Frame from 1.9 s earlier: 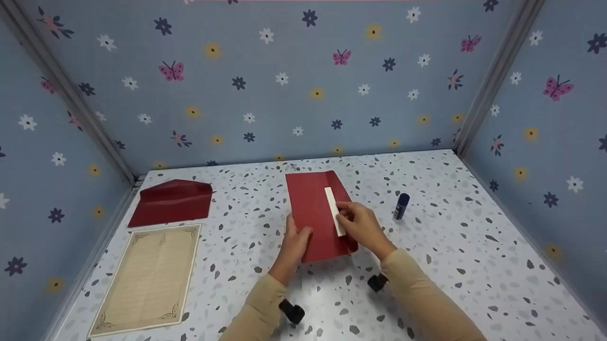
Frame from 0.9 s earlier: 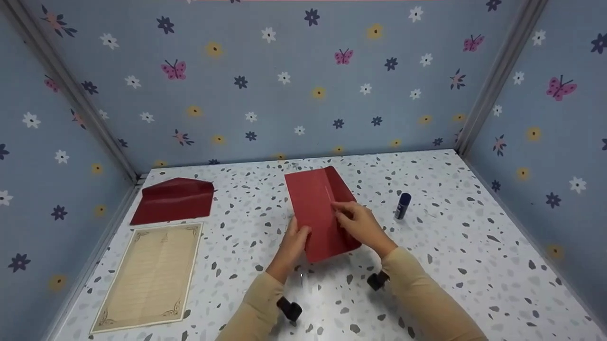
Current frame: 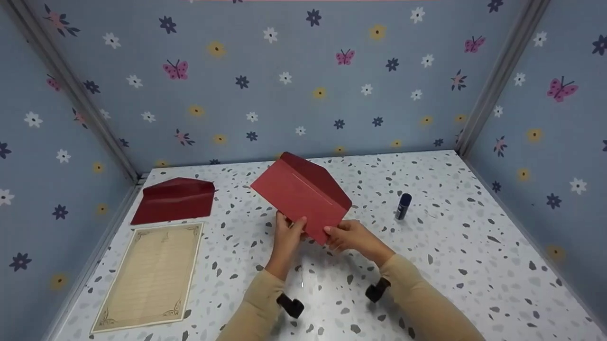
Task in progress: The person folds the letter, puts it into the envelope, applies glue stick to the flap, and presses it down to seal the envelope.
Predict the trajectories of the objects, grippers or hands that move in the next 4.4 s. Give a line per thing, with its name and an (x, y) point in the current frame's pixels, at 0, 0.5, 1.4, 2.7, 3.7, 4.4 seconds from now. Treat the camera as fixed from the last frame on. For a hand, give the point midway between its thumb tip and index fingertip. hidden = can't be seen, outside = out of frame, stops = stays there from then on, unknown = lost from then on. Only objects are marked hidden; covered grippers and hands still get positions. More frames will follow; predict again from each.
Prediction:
red envelope: (303, 196) (307, 204) (320, 216) (323, 232) stops
left hand: (292, 206) (266, 200) (274, 222) (283, 241) (296, 252) (295, 252)
right hand: (318, 228) (331, 228) (351, 219) (353, 234) (359, 214) (395, 186)

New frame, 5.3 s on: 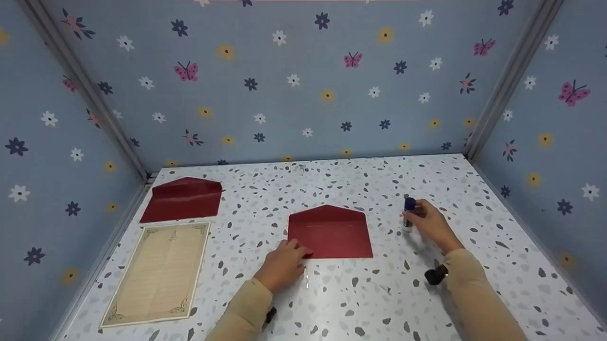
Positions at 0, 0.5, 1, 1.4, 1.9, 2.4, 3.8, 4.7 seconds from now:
glue stick: (409, 213) (400, 214) (378, 226) (356, 248) (352, 246) (351, 245) (359, 238) (361, 233)
dark blue glue stick cap: (410, 204) (395, 207) (367, 224) (345, 248) (340, 246) (336, 245) (251, 234) (249, 238)
left hand: (301, 253) (302, 253) (310, 245) (330, 240) (336, 244) (333, 243) (248, 229) (247, 228)
right hand: (398, 204) (388, 209) (363, 225) (346, 246) (341, 245) (341, 246) (347, 238) (349, 231)

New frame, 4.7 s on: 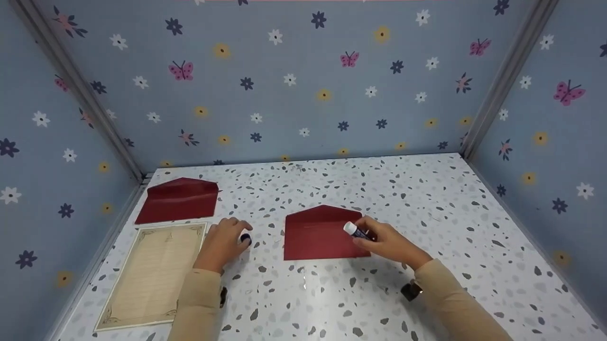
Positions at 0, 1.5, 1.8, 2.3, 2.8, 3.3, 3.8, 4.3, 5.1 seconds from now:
glue stick: (358, 233) (334, 229) (333, 229) (326, 221) (328, 219) (327, 223) (327, 219) (335, 217) (344, 215)
left hand: (243, 229) (327, 226) (323, 223) (314, 213) (316, 209) (315, 211) (315, 208) (321, 212) (319, 226)
right hand: (346, 231) (326, 230) (327, 230) (332, 226) (334, 222) (333, 225) (334, 224) (332, 214) (337, 211)

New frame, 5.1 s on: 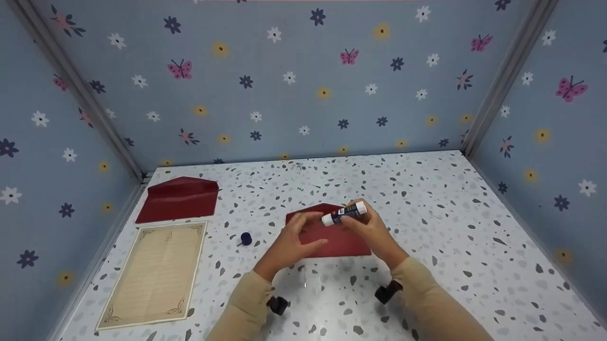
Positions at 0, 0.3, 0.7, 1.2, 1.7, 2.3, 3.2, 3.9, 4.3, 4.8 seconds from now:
glue stick: (344, 213) (350, 211) (356, 208) (367, 210) (363, 217) (355, 218) (336, 219) (322, 220) (314, 218) (300, 221)
left hand: (319, 224) (311, 245) (313, 252) stops
right hand: (337, 209) (342, 205) (347, 202) (358, 206) (354, 212) (348, 214) (328, 217) (316, 218) (307, 217) (294, 217)

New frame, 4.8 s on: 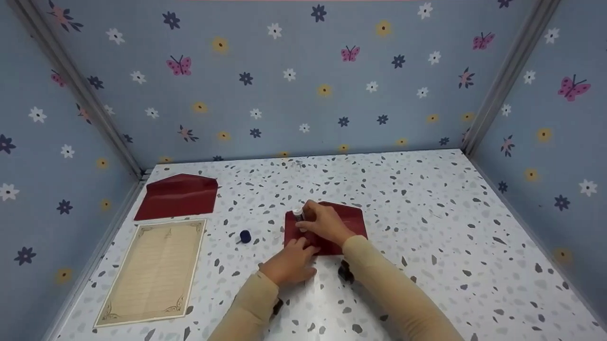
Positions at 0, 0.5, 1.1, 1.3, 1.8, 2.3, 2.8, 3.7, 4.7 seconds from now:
glue stick: (300, 219) (290, 219) (288, 218) (289, 218) (301, 217) (313, 217) (324, 217) (338, 216) (359, 213)
right hand: (293, 215) (282, 214) (279, 213) (280, 210) (292, 209) (304, 210) (314, 213) (328, 211) (349, 209)

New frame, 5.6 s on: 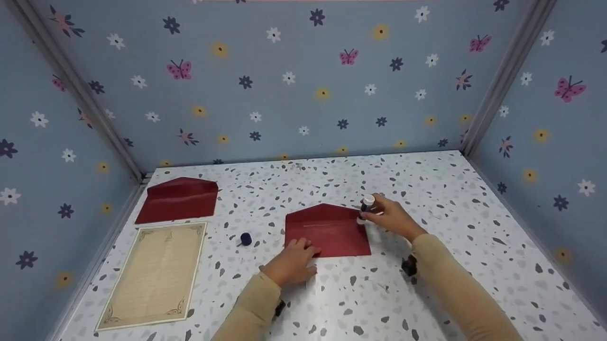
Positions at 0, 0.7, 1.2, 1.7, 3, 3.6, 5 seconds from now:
glue stick: (365, 209) (362, 208) (353, 210) (344, 216) (327, 219) (328, 221) (331, 232)
left hand: (312, 253) (310, 241) (327, 223) (331, 212) (319, 207) (319, 206) (315, 225)
right hand: (355, 207) (354, 201) (346, 205) (339, 213) (331, 229) (328, 232) (325, 231)

